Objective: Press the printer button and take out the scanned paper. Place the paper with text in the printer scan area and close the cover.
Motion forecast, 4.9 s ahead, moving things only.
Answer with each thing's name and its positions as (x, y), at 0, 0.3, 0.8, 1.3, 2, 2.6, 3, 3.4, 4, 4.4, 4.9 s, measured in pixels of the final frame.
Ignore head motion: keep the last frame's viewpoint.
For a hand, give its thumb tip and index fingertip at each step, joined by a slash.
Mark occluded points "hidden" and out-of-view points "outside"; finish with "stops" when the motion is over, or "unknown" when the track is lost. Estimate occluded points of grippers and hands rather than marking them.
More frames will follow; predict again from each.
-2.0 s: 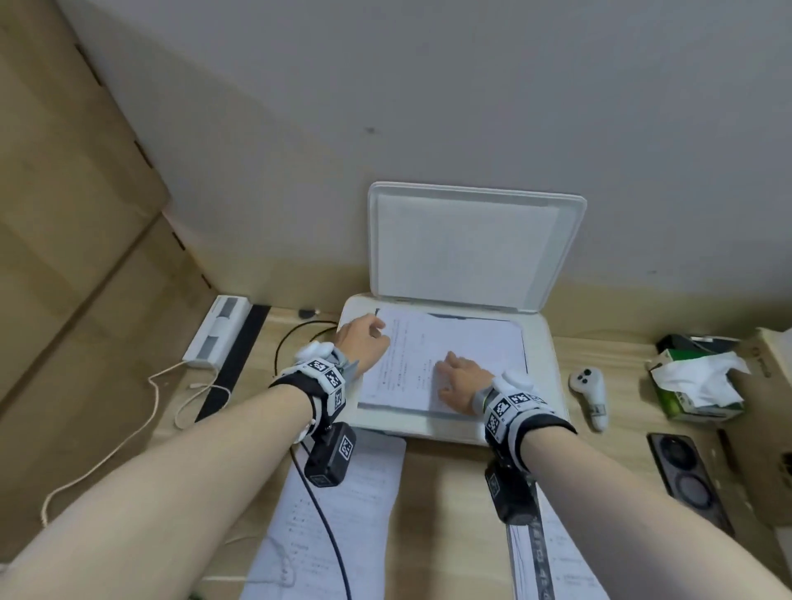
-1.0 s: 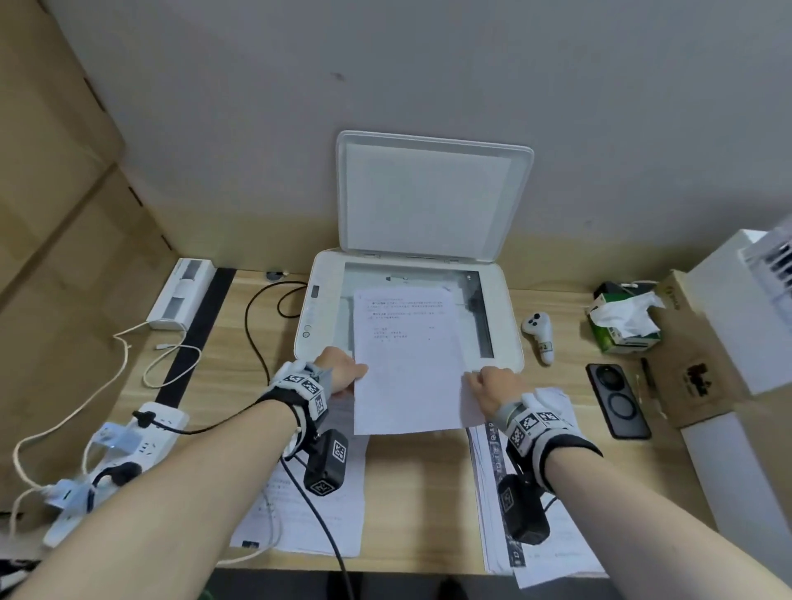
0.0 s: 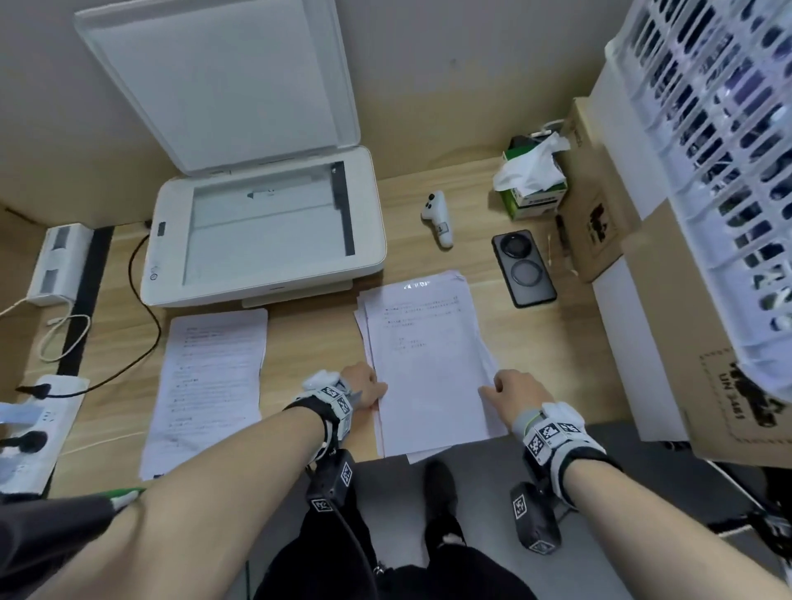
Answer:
sheet with dense text: (208, 390) (208, 390) (208, 390) (203, 392) (211, 388) (228, 307) (260, 261) (266, 227) stops
left hand: (380, 388)/(371, 394) (381, 390)/(367, 402) (265, 378)/(253, 388) (163, 398)/(170, 384) (159, 378)/(177, 363) (180, 293)/(203, 270) (207, 267)/(212, 245) (226, 241)/(216, 214) (219, 232)/(216, 208) (218, 237)/(216, 216) (163, 152)/(165, 141)
right hand: (485, 389)/(502, 399) (487, 388)/(499, 391) (377, 362)/(386, 367) (240, 358)/(262, 369) (269, 348)/(270, 361) (231, 256)/(226, 251) (279, 250)/(290, 221) (294, 214)/(314, 191) (295, 215)/(309, 187) (293, 219)/(307, 191) (283, 167)/(289, 147)

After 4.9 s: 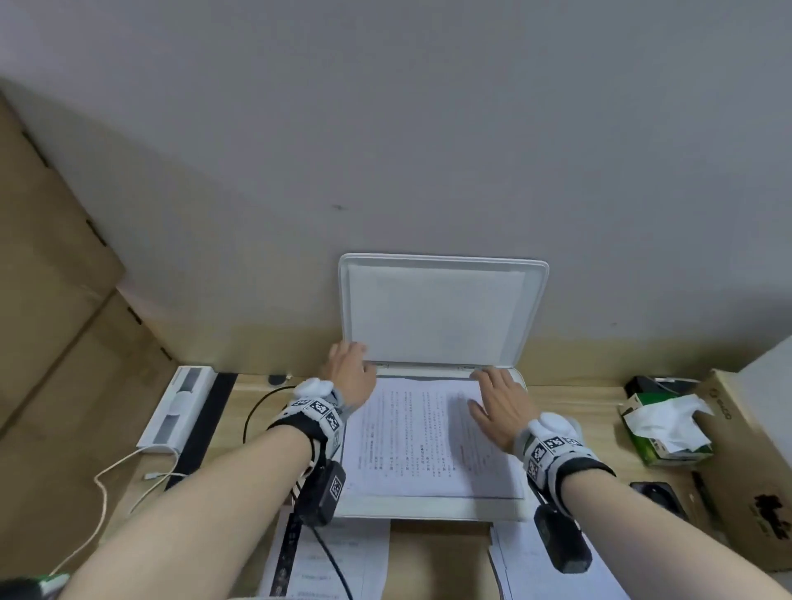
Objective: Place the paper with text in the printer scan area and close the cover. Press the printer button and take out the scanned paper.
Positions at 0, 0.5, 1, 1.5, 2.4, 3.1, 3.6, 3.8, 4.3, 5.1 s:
white scanner lid: (439, 310) (430, 342) (428, 418) (435, 441) (435, 441) (435, 441) (435, 441) (435, 441) (429, 441) (436, 351)
left hand: (368, 367)/(364, 352) (358, 333)/(355, 323) (380, 476)/(373, 416) (374, 512)/(370, 460) (315, 444)/(319, 433) (315, 446)/(319, 432) (346, 418)/(329, 396) (391, 474)/(385, 429) (393, 511)/(412, 474) (401, 333)/(383, 339)
right hand: (471, 402)/(473, 380) (453, 341)/(459, 298) (428, 487)/(446, 443) (425, 491)/(431, 447) (392, 459)/(393, 422) (393, 459)/(393, 421) (406, 469)/(399, 430) (434, 491)/(426, 450) (453, 519)/(466, 490) (449, 340)/(470, 344)

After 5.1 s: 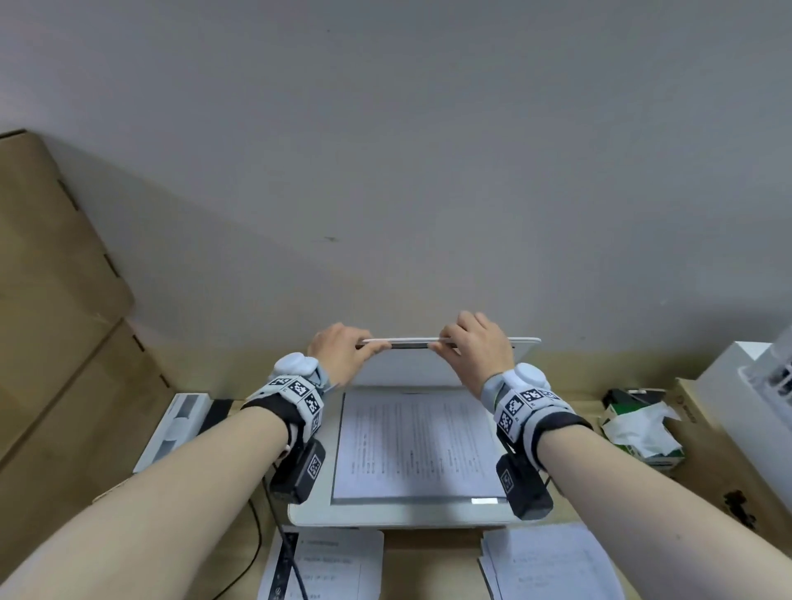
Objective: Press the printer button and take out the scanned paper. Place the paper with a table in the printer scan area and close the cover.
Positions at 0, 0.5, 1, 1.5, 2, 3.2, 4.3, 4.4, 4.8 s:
white scanner lid: (421, 359) (420, 332) stops
sheet with dense text: (421, 445) (421, 445) (421, 445) (413, 449) (412, 507) outside outside stops
sheet with black-striped table: (328, 565) (328, 565) (328, 565) (328, 565) (328, 565) (328, 565) outside outside outside
left hand: (387, 341)/(371, 349) (367, 302)/(367, 288) (367, 361)/(374, 324) (340, 483)/(344, 458) (356, 513)/(327, 544) outside outside outside outside
right hand: (431, 346)/(450, 350) (438, 319)/(443, 297) (441, 355)/(442, 324) (425, 482)/(417, 461) (425, 530)/(420, 527) outside outside outside outside

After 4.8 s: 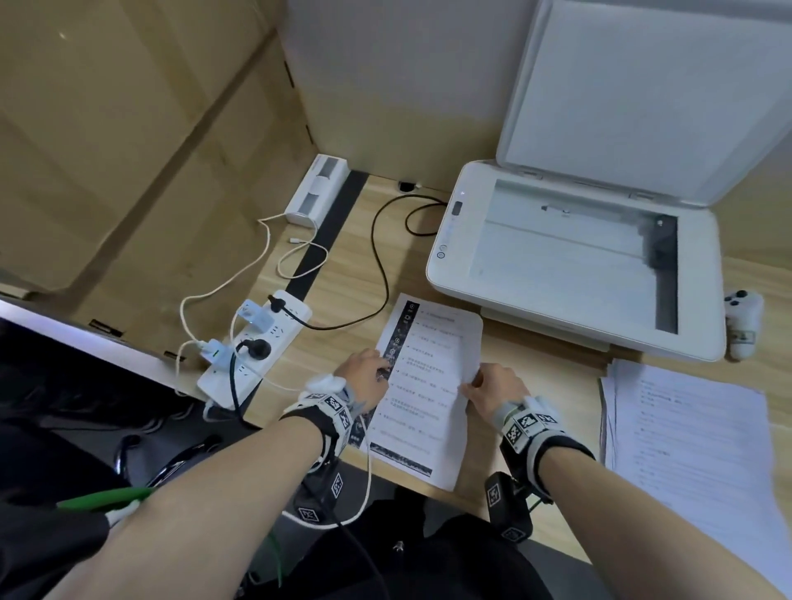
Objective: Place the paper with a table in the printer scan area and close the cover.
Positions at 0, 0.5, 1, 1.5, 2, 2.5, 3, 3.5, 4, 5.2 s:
white scanner lid: (643, 99) (643, 99) (643, 99) (643, 99) (643, 99) (643, 99) (643, 99) (610, 146) (586, 237) (594, 244)
sheet with black-striped table: (421, 387) (487, 373) (564, 315) (573, 258) (575, 248) stops
left hand: (383, 378)/(393, 367) (433, 314)/(444, 314) (514, 301)/(524, 282) (515, 271)/(525, 236) (540, 254)/(530, 223) (539, 257)/(537, 226) (555, 42)/(517, 28) (538, 138)/(553, 136) (520, 283)/(520, 226) (449, 228)/(456, 224)
right hand: (465, 386)/(476, 390) (532, 347)/(528, 349) (574, 293)/(579, 252) (609, 280)/(626, 255) (613, 268)/(631, 242) (614, 271)/(630, 247) (681, 65)/(718, 35) (633, 147)/(677, 153) (557, 295)/(587, 236) (543, 257)/(550, 228)

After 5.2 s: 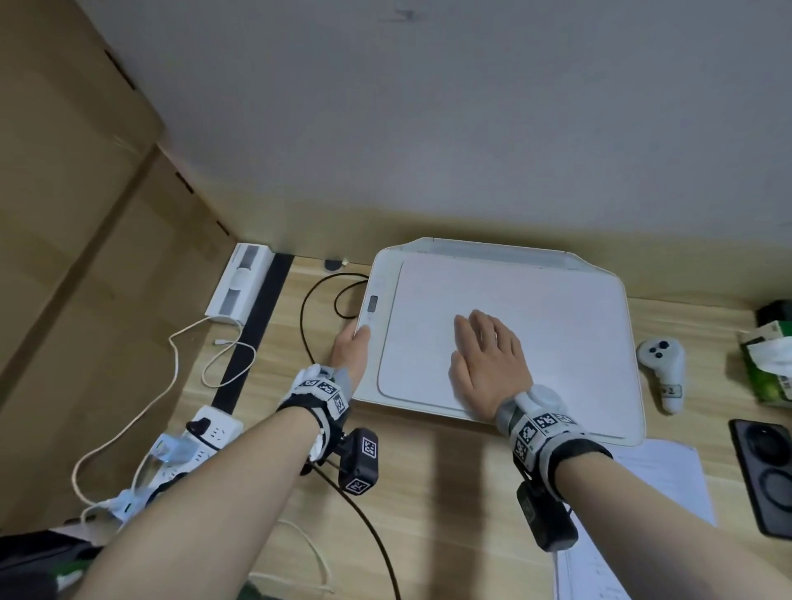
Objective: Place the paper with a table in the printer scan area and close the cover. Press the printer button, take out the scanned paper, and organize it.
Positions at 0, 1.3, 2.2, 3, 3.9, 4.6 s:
white scanner lid: (507, 343) (507, 343) (498, 298) (527, 191) (533, 196) (533, 196)
sheet with black-striped table: (494, 339) (494, 339) (494, 339) (494, 339) (471, 385) (492, 431)
left hand: (364, 330)/(373, 320) (414, 321)/(409, 290) (424, 284)/(410, 278) (420, 186)/(416, 195) (377, 380)/(376, 408) (445, 423)/(433, 444)
right hand: (459, 355)/(463, 320) (514, 389)/(522, 367) (564, 291)/(583, 286) (571, 214)/(584, 142) (463, 383)/(466, 357) (572, 436)/(577, 430)

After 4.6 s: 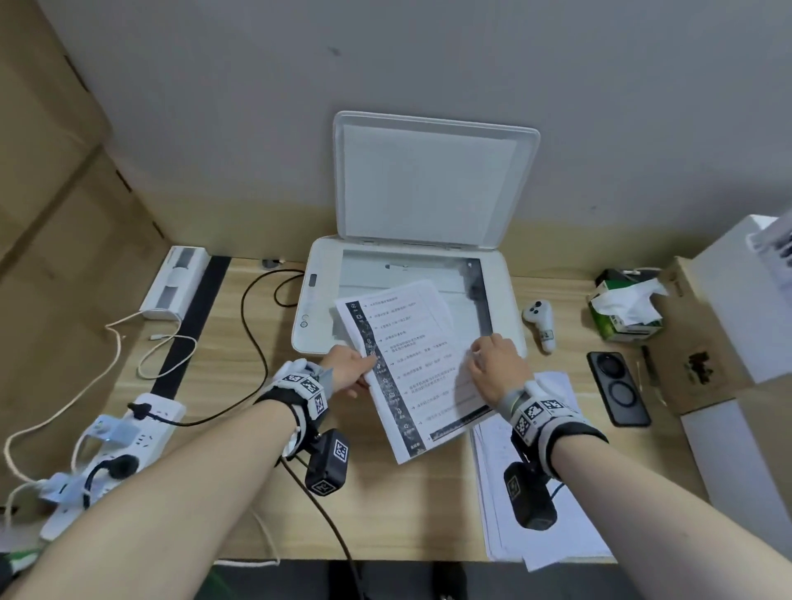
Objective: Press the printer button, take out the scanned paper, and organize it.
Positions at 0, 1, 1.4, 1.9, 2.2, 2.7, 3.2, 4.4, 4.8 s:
sheet with black-striped table: (415, 367) (543, 459) (535, 472) (477, 482) (425, 404) (380, 385) (382, 364) (381, 370) (379, 374)
stack of white papers: (544, 482) (544, 482) (526, 477) (470, 482) (422, 400) (382, 382) (383, 364) (381, 368) (381, 371)
left hand: (376, 360)/(367, 379) (487, 459)/(469, 443) (492, 478)/(487, 464) (440, 482)/(436, 469) (379, 418)/(380, 404) (340, 376)/(336, 358) (357, 354)/(349, 339) (331, 311)/(326, 317) (356, 370)/(334, 350)
right hand: (470, 352)/(474, 351) (577, 449)/(582, 447) (556, 468)/(566, 463) (508, 470)/(515, 462) (460, 409)/(465, 402) (420, 393)/(420, 364) (416, 361)/(420, 341) (416, 363)/(416, 350) (423, 371)/(422, 368)

